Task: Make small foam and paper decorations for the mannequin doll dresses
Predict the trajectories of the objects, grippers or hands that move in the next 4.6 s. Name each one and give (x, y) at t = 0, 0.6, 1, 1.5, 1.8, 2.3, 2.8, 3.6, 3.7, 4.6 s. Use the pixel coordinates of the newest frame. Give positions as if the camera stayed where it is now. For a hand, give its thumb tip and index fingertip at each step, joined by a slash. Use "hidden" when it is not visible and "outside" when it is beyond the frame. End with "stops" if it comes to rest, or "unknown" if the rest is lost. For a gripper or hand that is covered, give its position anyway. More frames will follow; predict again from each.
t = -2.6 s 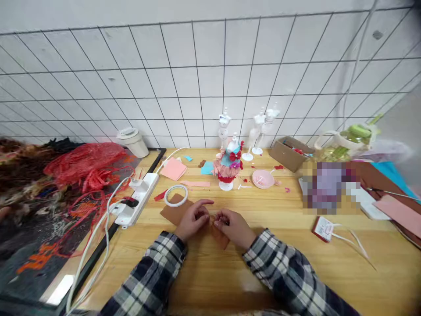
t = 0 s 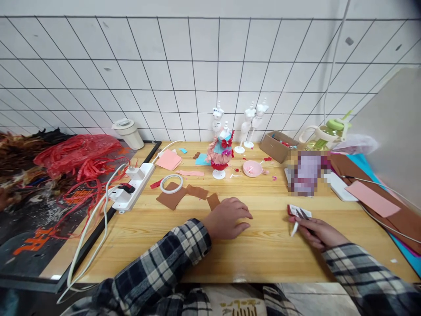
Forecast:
black thread snips: (313, 223) (298, 242) (332, 223) (339, 229) stops
small red and white box: (300, 210) (297, 214) (297, 214) (292, 212) (292, 210) (291, 209) (291, 207) (295, 212) (296, 213) (286, 210)
short white tape strip: hidden (286, 228) (288, 230) (288, 230) (287, 223) (288, 219) (272, 213) (243, 202) (234, 200) (214, 207)
left hand: (249, 227)/(252, 221) (281, 225)/(277, 224) (272, 216)/(273, 216) (281, 224)/(279, 222) (290, 232)/(283, 225) (289, 228)/(282, 226) (288, 226)/(287, 228) (244, 211)/(247, 204) (232, 210)/(237, 196) (210, 206)/(213, 194)

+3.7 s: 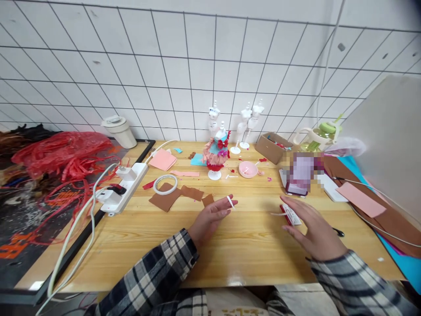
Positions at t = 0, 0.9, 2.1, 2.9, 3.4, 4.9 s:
small red and white box: (291, 214) (278, 212) stops
short white tape strip: (230, 202) (210, 208) (208, 208) (209, 212) (210, 213) (211, 216)
left hand: (228, 211)/(233, 197) (206, 207)/(209, 195) (208, 218)/(212, 223) (212, 220)/(211, 230) (213, 218)/(215, 222) (211, 220)/(213, 228)
right hand: (281, 224)/(277, 199) (222, 203)/(220, 205) (214, 218)/(210, 217) (217, 218)/(215, 220) stops

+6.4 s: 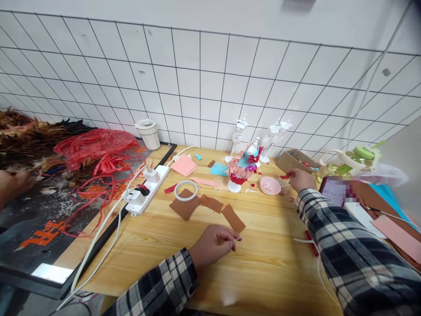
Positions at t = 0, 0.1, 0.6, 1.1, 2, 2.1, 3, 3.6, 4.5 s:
brown foam rectangle: (233, 219) (233, 219) (233, 219) (233, 219) (233, 219) (233, 219) (232, 206) (237, 203) (237, 203)
short white tape strip: (238, 239) (239, 237) (240, 243) (243, 243) (249, 232) (249, 232) (258, 223) (267, 214) hidden
left hand: (230, 245)/(236, 253) (231, 245)/(237, 253) (240, 249)/(238, 260) (241, 253)/(238, 262) (248, 249)/(248, 234) (249, 252)/(247, 232) (250, 226)/(246, 229) (266, 228)/(265, 221) (260, 229)/(255, 229)
right hand: (291, 177)/(288, 174) (296, 180)/(288, 175) (248, 251)/(241, 242) (251, 245)/(250, 247) (261, 256)/(257, 258) (259, 257)/(255, 259) (269, 223)/(265, 223) (272, 215)/(270, 216) (323, 243)/(316, 236)

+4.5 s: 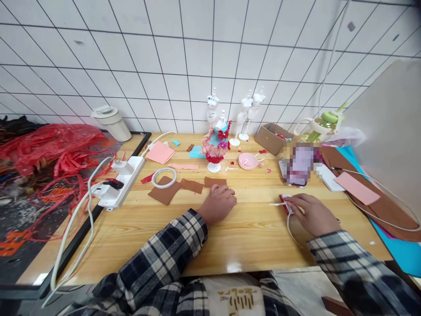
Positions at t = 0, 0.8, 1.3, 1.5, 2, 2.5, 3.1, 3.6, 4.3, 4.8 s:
short white tape strip: (277, 204) (283, 201) (245, 213) (215, 206) (207, 197) (208, 193) (208, 198) (204, 197) (206, 199) (205, 200)
left hand: (236, 203)/(233, 204) (233, 210)/(231, 210) (220, 205)/(226, 203) (213, 207)/(214, 207) (204, 198)/(203, 203) (204, 202)/(211, 196) (207, 199)/(211, 198) (203, 201)/(208, 200) stops
right hand: (290, 205)/(286, 201) (285, 203)/(289, 207) (253, 211)/(249, 213) (222, 204)/(218, 207) (218, 193)/(215, 192) (212, 199)/(208, 196) (211, 198)/(207, 196) (209, 203)/(203, 198) stops

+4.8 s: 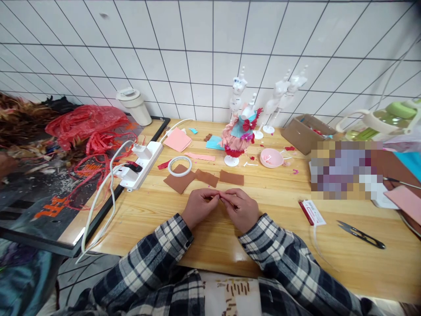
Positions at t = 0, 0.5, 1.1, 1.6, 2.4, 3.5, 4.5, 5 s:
short white tape strip: (220, 195) (220, 195) (222, 197) (222, 196) (223, 198) (222, 196) (228, 197) (221, 204)
left hand: (219, 197)/(225, 196) (218, 197)/(227, 195) (220, 199)/(226, 197) (220, 198)/(224, 198) (222, 201)/(225, 203) (221, 198)/(224, 201) (220, 205)/(222, 210) (216, 214)/(215, 222)
right hand: (225, 199)/(219, 193) (226, 197)/(222, 192) (226, 197)/(223, 195) (226, 198)/(221, 196) (226, 200)/(225, 199) (224, 197)/(222, 198) (232, 196)/(236, 197) (271, 187)/(278, 188)

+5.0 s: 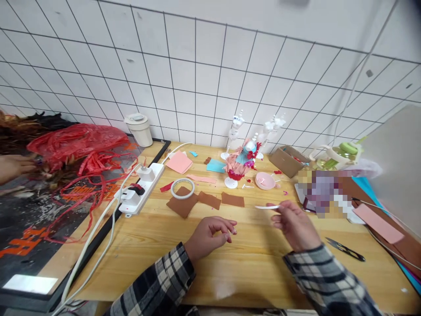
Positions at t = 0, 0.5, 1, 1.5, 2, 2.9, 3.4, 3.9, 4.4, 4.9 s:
short white tape strip: (235, 225) (231, 221) (233, 217) (229, 230) (239, 234) (242, 243) (257, 201) hidden hidden hidden
left hand: (231, 236)/(230, 244) (228, 229)/(225, 237) (224, 227)/(223, 232) (222, 235)/(224, 240) (227, 241)/(226, 247) (235, 244)/(231, 251) (240, 206)/(236, 210) (269, 219)/(266, 211) (271, 214)/(269, 207) (227, 206)/(226, 204)

